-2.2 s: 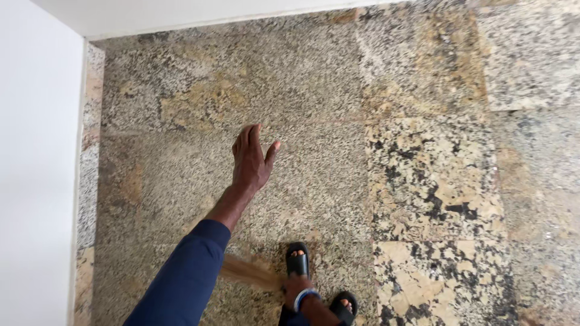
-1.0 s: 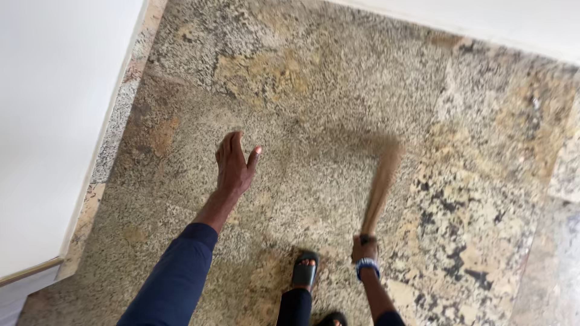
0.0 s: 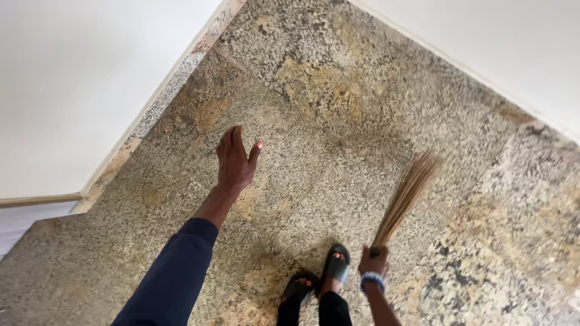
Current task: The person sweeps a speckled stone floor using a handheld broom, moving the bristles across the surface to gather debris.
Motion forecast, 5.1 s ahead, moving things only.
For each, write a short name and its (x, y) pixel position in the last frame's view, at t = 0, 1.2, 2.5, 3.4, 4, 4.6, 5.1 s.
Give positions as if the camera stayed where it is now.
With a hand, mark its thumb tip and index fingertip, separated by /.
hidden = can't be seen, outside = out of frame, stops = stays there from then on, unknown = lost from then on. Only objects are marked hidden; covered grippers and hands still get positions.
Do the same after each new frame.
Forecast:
brown straw hand broom: (401, 206) (289, 199) (248, 201) (220, 199) (260, 124) (165, 218) (288, 118)
left hand: (262, 143)/(242, 125) (241, 142)/(216, 129) (190, 140)/(163, 130) (191, 127)/(166, 118) (267, 171)/(256, 174) (195, 217)/(192, 219) (297, 161)/(284, 145)
right hand: (363, 245)/(378, 245) (304, 258)/(314, 238) (283, 228)/(284, 209) (255, 216)/(254, 203) (273, 189)/(286, 180) (262, 12)/outside (274, 13)/outside

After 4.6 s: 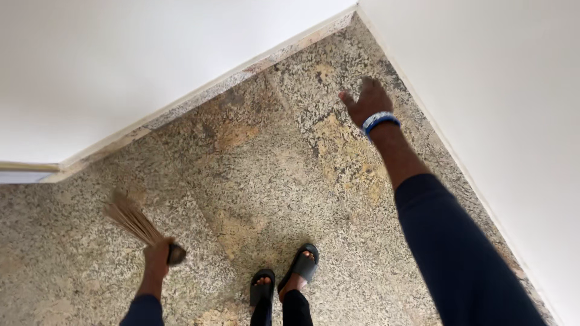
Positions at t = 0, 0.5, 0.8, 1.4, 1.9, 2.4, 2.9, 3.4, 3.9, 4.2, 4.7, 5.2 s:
brown straw hand broom: (143, 230) (310, 180) (254, 192) (300, 160) (226, 182) (298, 142) (304, 123) (343, 128) (352, 139) (329, 127) (368, 152) (328, 95)
left hand: (176, 240)/(171, 239) (304, 227)/(295, 202) (261, 243)/(242, 224) (303, 204)/(292, 187) (241, 218)/(224, 209) (302, 182)/(294, 184) (290, 173)/(278, 150) (309, 170)/(307, 142) (326, 174)/(328, 150) (303, 159)/(304, 140) (340, 178)/(346, 155) (320, 129)/(314, 113)
right hand: (341, 95)/(368, 79) (353, 102)/(374, 90) (370, 101)/(388, 91) (413, 106)/(429, 99) (410, 89)/(428, 81) (414, 95)/(431, 89) (422, 88)/(439, 84) (432, 91)/(448, 90) (443, 93)/(458, 93) (459, 102)/(476, 102) (465, 121)/(480, 124) (468, 124)/(483, 126)

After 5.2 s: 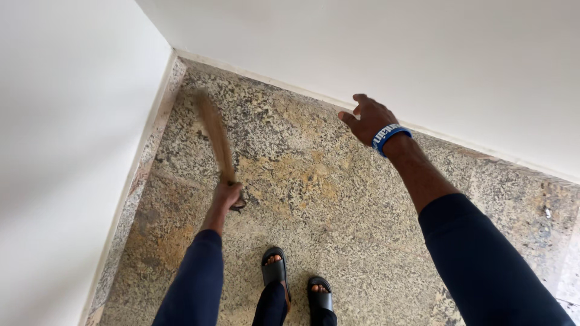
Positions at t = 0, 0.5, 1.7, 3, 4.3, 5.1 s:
brown straw hand broom: (222, 149) (261, 181) (283, 175) (388, 209) (376, 245) (294, 196)
left hand: (241, 184)/(225, 172) (257, 234)/(243, 207) (301, 215)/(295, 220) (380, 257)/(370, 227) (363, 291)/(354, 264) (307, 244)/(301, 241)
right hand: (342, 114)/(359, 98) (369, 122)/(386, 104) (439, 154)/(454, 142) (494, 190)/(505, 182) (486, 219)/(495, 215) (445, 206)/(450, 203)

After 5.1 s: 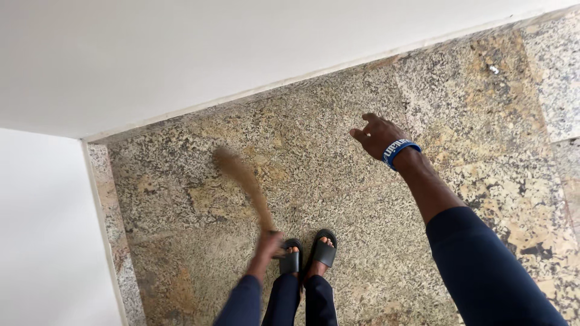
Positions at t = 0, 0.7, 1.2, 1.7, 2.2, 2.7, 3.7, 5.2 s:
brown straw hand broom: (253, 193) (217, 220) (359, 219) (244, 250) (342, 229) (204, 274) (220, 272) (358, 268)
left hand: (285, 227)/(282, 227) (234, 264)/(211, 255) (364, 277)/(351, 262) (274, 289)/(249, 281) (355, 288)/(337, 265) (240, 308)/(218, 301) (253, 319)/(235, 319) outside/(347, 305)
right hand: (351, 131)/(364, 124) (374, 142)/(385, 130) (411, 178)/(419, 164) (408, 178)/(416, 163) (369, 192)/(376, 177) (345, 192)/(353, 174) (341, 215)/(350, 195) (354, 247)/(359, 223)

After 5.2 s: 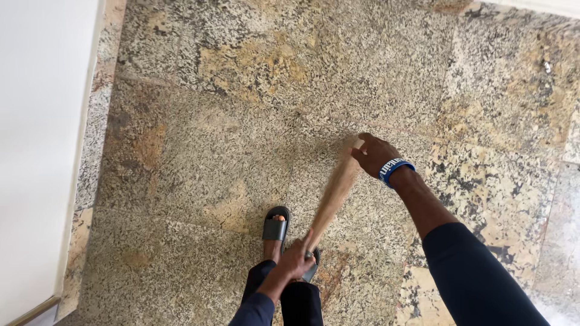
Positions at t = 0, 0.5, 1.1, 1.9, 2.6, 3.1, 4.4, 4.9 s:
brown straw hand broom: (332, 199) (163, 193) (289, 220) (234, 216) (158, 238) (304, 257) (245, 202) (198, 182)
left hand: (312, 260)/(306, 228) (188, 241)/(181, 240) (267, 275)/(261, 247) (247, 279)/(237, 270) (185, 282)/(159, 267) (286, 324)/(281, 293) (228, 265)/(219, 240) (210, 234)/(196, 225)
right hand: (349, 149)/(362, 135) (318, 148)/(331, 133) (274, 163)/(288, 147) (289, 185)/(306, 169) (333, 213)/(350, 198) (354, 236)/(368, 222) (307, 173)/(324, 158) (275, 162)/(291, 146)

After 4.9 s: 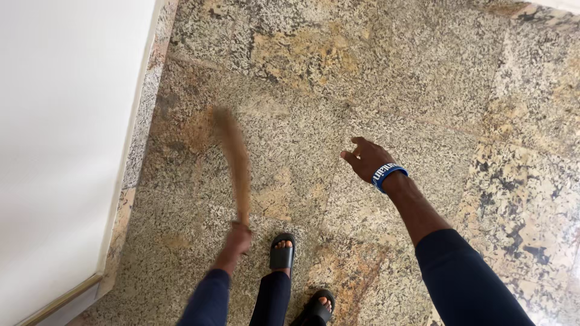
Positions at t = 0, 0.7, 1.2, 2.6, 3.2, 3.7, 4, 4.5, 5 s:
brown straw hand broom: (239, 172) (204, 158) (276, 148) (345, 150) (226, 112) (302, 92) (199, 70) (311, 104) (198, 45)
left hand: (250, 224)/(234, 215) (215, 218)/(199, 201) (277, 212)/(263, 197) (319, 200)/(318, 169) (245, 152)/(239, 157) (284, 152)/(279, 130) (210, 114)/(193, 104) (286, 150)/(286, 123) (209, 95)/(192, 81)
right hand: (341, 152)/(354, 139) (328, 108)/(341, 94) (347, 112)/(359, 100) (370, 79)/(378, 67) (364, 93)/(374, 86) (347, 46)/(364, 27) (358, 6)/outside (331, 25)/outside (341, 24)/outside

